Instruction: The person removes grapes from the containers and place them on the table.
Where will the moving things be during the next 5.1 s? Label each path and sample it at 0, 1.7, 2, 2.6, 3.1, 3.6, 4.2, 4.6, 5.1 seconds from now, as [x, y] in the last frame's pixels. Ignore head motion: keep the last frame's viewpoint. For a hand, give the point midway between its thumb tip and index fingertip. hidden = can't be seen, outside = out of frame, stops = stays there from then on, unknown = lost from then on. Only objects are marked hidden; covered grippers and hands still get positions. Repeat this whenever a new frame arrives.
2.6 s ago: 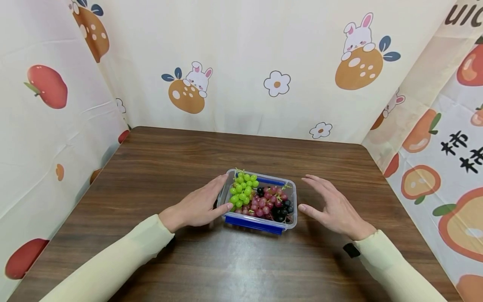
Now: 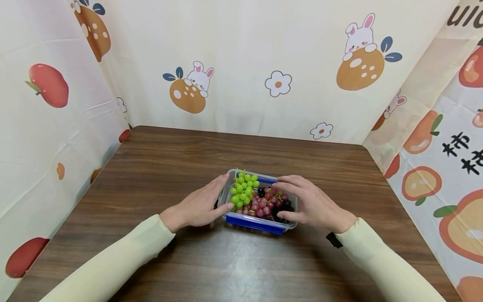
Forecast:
bunch of red grapes: [269, 200] [269, 200] [269, 200] [269, 200] [265, 202] [266, 200] [269, 197] [271, 195] [274, 190]
right hand: [276, 202] [262, 206] [261, 208] [263, 207] [264, 206] [267, 202] [272, 195] [276, 193] [281, 189]

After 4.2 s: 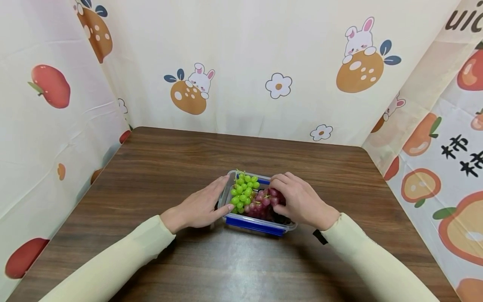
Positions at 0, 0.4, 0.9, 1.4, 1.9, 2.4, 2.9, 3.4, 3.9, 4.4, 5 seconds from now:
bunch of red grapes: [269, 198] [272, 196] [274, 191] [278, 186] [283, 180] [287, 175] [293, 171] [299, 167] [303, 166] [306, 167] [308, 169]
right hand: [273, 196] [277, 194] [281, 190] [285, 186] [289, 182] [294, 178] [302, 176] [307, 174] [310, 173] [313, 174] [315, 177]

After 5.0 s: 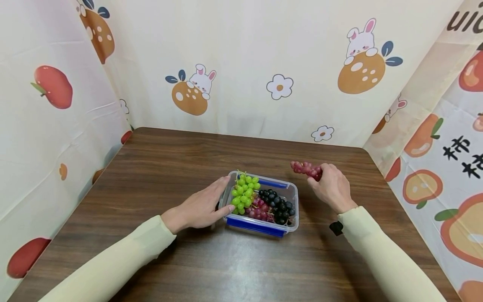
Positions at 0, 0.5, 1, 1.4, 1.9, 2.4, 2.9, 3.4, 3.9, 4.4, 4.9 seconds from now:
bunch of red grapes: [309, 170] [309, 174] [307, 178] stops
right hand: [316, 178] [316, 182] [315, 188] [314, 189] [314, 190] [314, 188] [312, 182] [307, 178] [299, 179] [291, 180] [284, 183]

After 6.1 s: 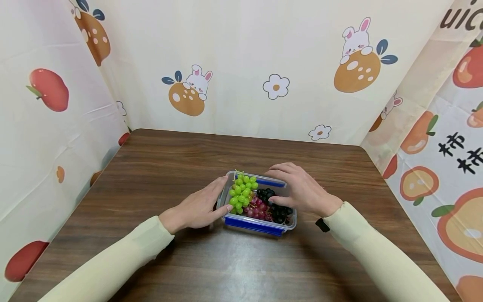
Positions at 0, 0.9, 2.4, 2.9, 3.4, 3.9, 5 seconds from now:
right hand: [267, 189] [261, 192] [250, 193] [246, 195] [244, 197] stops

